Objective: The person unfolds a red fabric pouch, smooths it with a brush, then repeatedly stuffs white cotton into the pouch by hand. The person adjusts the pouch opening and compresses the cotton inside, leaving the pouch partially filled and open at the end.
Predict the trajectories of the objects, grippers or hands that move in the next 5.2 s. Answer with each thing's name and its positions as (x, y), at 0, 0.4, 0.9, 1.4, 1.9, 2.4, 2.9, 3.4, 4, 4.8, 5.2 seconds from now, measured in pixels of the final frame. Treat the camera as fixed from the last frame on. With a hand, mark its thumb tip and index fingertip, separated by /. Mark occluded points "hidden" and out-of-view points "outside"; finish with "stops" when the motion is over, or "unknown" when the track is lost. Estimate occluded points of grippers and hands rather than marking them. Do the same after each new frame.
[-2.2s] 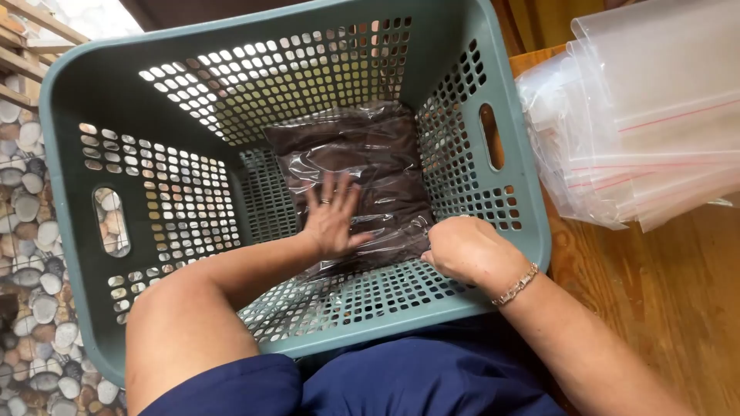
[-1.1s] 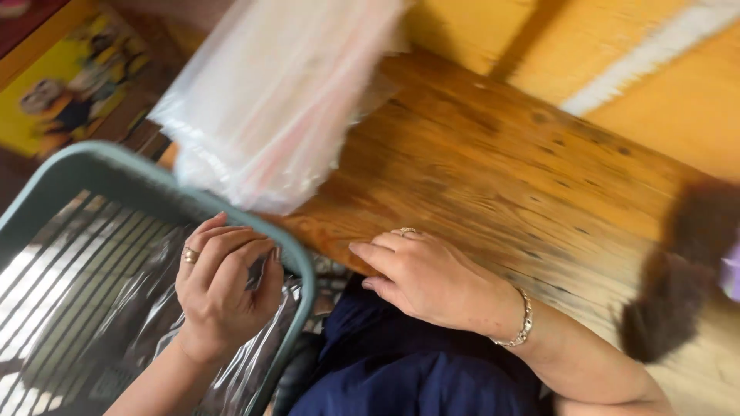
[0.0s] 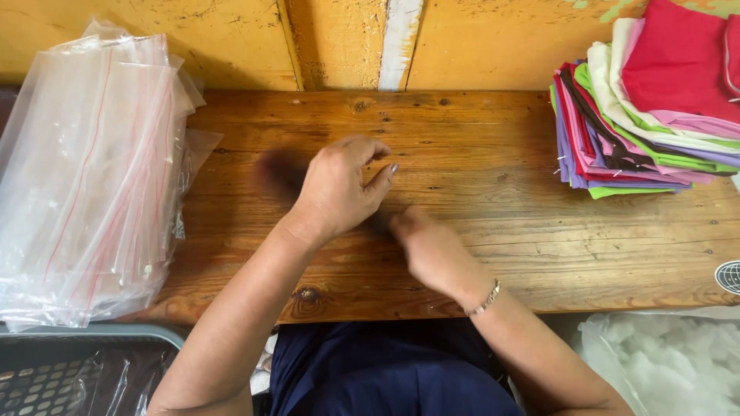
dark feather brush: (364, 214) (475, 166) (511, 165) stops
red fabric pouch: (684, 60) (684, 60) (684, 60) (717, 61) (702, 37) (399, 170) (370, 170) (380, 164) (380, 162) (400, 227) (397, 198)
left hand: (392, 170)/(389, 153) (411, 162)/(409, 148) (460, 151)/(462, 148) (485, 129)/(489, 120) (475, 123)/(476, 123) (359, 149)/(351, 130) (336, 141)/(297, 107) (386, 178)/(386, 154) (343, 138)/(337, 145) (414, 202)/(409, 146) (392, 158)/(385, 163)
right hand: (403, 242)/(394, 234) (522, 216)/(518, 200) (663, 115)/(656, 118) (628, 106)/(634, 100) (691, 53)/(687, 51) (432, 179)/(432, 187) (436, 161)/(439, 156) (417, 182)/(420, 176) (434, 182)/(436, 164) (418, 184)/(416, 173) (426, 193)/(423, 128)

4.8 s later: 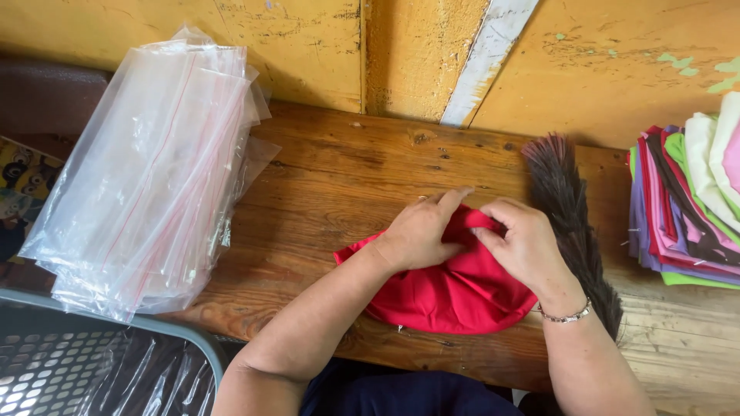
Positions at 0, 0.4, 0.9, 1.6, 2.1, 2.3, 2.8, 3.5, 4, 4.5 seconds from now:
dark feather brush: (576, 237) (576, 237) (576, 237) (568, 220) (542, 190) (526, 223) (519, 198) (449, 244) (433, 249) (452, 223)
red fabric pouch: (449, 280) (452, 251) (464, 229) (442, 215) (439, 217) (432, 232) (444, 260) (445, 255) (459, 223) (449, 262)
left hand: (464, 250)/(469, 191) (453, 205)/(443, 207) (397, 153)/(390, 171) (487, 306)/(475, 266) (480, 286)/(477, 281) (489, 322)/(482, 316) (446, 215)/(436, 186) (486, 319)/(477, 277) (516, 313)/(491, 270) (437, 229)/(428, 200)
right hand: (472, 232)/(472, 221) (480, 245)/(487, 175) (537, 220)/(547, 238) (569, 244)/(581, 237) (516, 212)/(554, 208) (522, 251)/(532, 244) (521, 223)/(532, 214) (469, 257)/(455, 234) (454, 263)/(437, 243) (468, 244)/(456, 221)

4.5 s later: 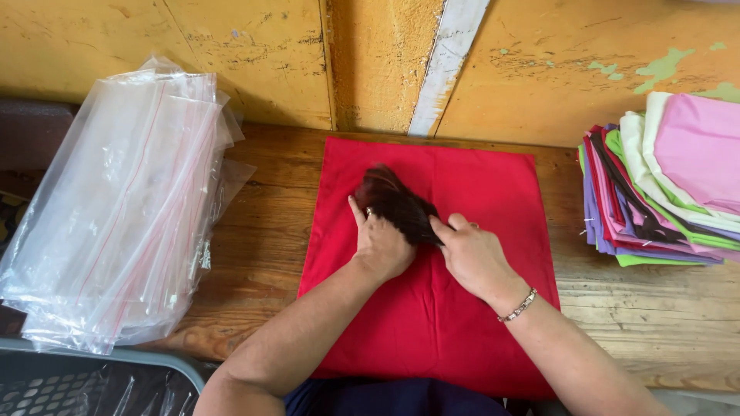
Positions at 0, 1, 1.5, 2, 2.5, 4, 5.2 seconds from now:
dark feather brush: (428, 228) (409, 217) (426, 231) (498, 211) (509, 229) (415, 239) (531, 205)
red fabric pouch: (428, 263) (437, 283) (432, 280) (427, 261) (428, 261) (403, 256) (418, 220)
left hand: (414, 234)/(403, 208) (459, 254)/(432, 221) (441, 245)/(430, 203) (420, 227)/(398, 191) (410, 229)/(380, 196) (380, 225)/(374, 202) (455, 306)/(451, 299)
right hand: (444, 246)/(431, 225) (423, 230)/(408, 213) (442, 253)/(436, 230) (499, 226)/(510, 211) (505, 230)/(516, 222) (426, 269)/(420, 241) (530, 211)/(543, 207)

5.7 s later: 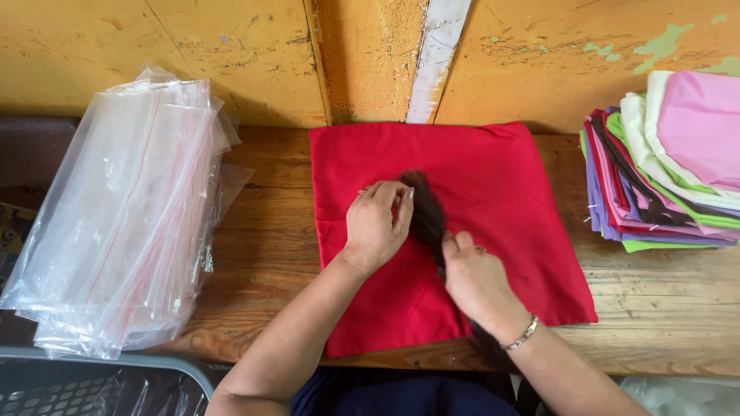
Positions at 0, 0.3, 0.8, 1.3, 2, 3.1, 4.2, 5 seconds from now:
dark feather brush: (437, 240) (516, 199) (505, 207) (440, 231) (502, 215) (516, 205) (504, 211) (554, 201)
red fabric pouch: (451, 225) (457, 225) (450, 226) (433, 256) (406, 256) (428, 245) (423, 238) (435, 250)
left hand: (410, 195)/(408, 195) (424, 231)/(406, 197) (398, 231)/(401, 227) (407, 234)/(401, 224) (359, 247)/(359, 242) (404, 243)/(379, 214) (378, 226)/(375, 221) (373, 203)/(363, 197)
right hand: (454, 264)/(448, 239) (532, 207)/(538, 194) (519, 203)/(527, 199) (459, 239)/(453, 220) (511, 222)/(521, 206) (535, 212)/(543, 210) (526, 210)/(534, 202) (479, 174)/(479, 170)

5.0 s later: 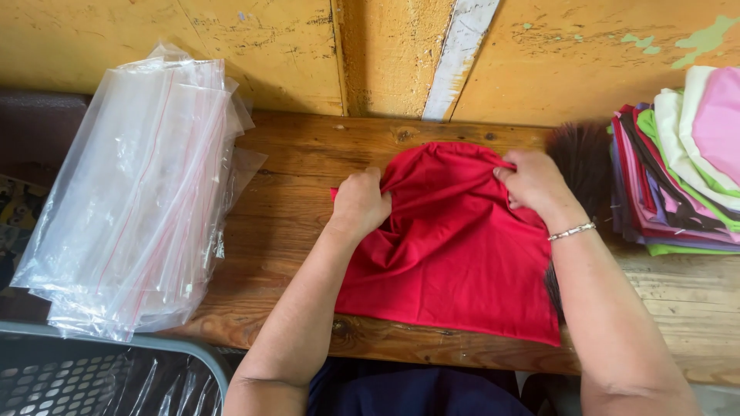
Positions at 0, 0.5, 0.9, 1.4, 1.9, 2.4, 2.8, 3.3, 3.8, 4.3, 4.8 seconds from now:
red fabric pouch: (449, 245) (487, 165) (469, 191) (467, 183) (463, 182) (464, 180) (465, 172) (462, 179) (454, 171) (448, 189) (453, 195)
left hand: (387, 195)/(377, 188) (403, 179)/(403, 183) (428, 215)/(419, 213) (467, 273)/(460, 264) (460, 263)/(454, 254) (463, 256)/(455, 258) (398, 211)/(397, 217) (427, 234)/(417, 193) (449, 186)/(420, 197) (380, 134)/(384, 138) (469, 209)/(428, 149)
right hand: (498, 169)/(498, 165) (582, 192)/(585, 186) (517, 233)/(522, 221) (487, 272)/(484, 266) (483, 259)/(481, 260) (482, 258)/(479, 257) (549, 220)/(550, 222) (534, 229)/(534, 227) (460, 215)/(472, 174) (447, 277)/(479, 264) (488, 178)/(487, 180)

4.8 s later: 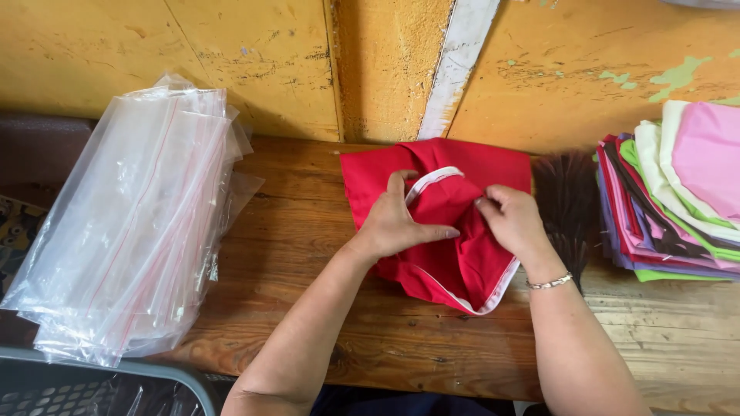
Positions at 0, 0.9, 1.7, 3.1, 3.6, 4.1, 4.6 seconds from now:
red fabric pouch: (445, 220) (460, 206) (455, 234) (433, 204) (446, 206) (446, 208) (456, 213)
left hand: (459, 235)/(420, 176) (409, 173)/(414, 186) (427, 180)/(419, 189) (387, 170)/(400, 174) (428, 207)/(424, 187) (374, 203)/(361, 183) (413, 201)/(406, 203)
right hand: (479, 204)/(479, 205) (415, 243)/(426, 228) (482, 211)/(480, 197) (401, 297)/(414, 283) (498, 198)/(490, 182) (517, 214)/(515, 199) (530, 187)/(523, 171)

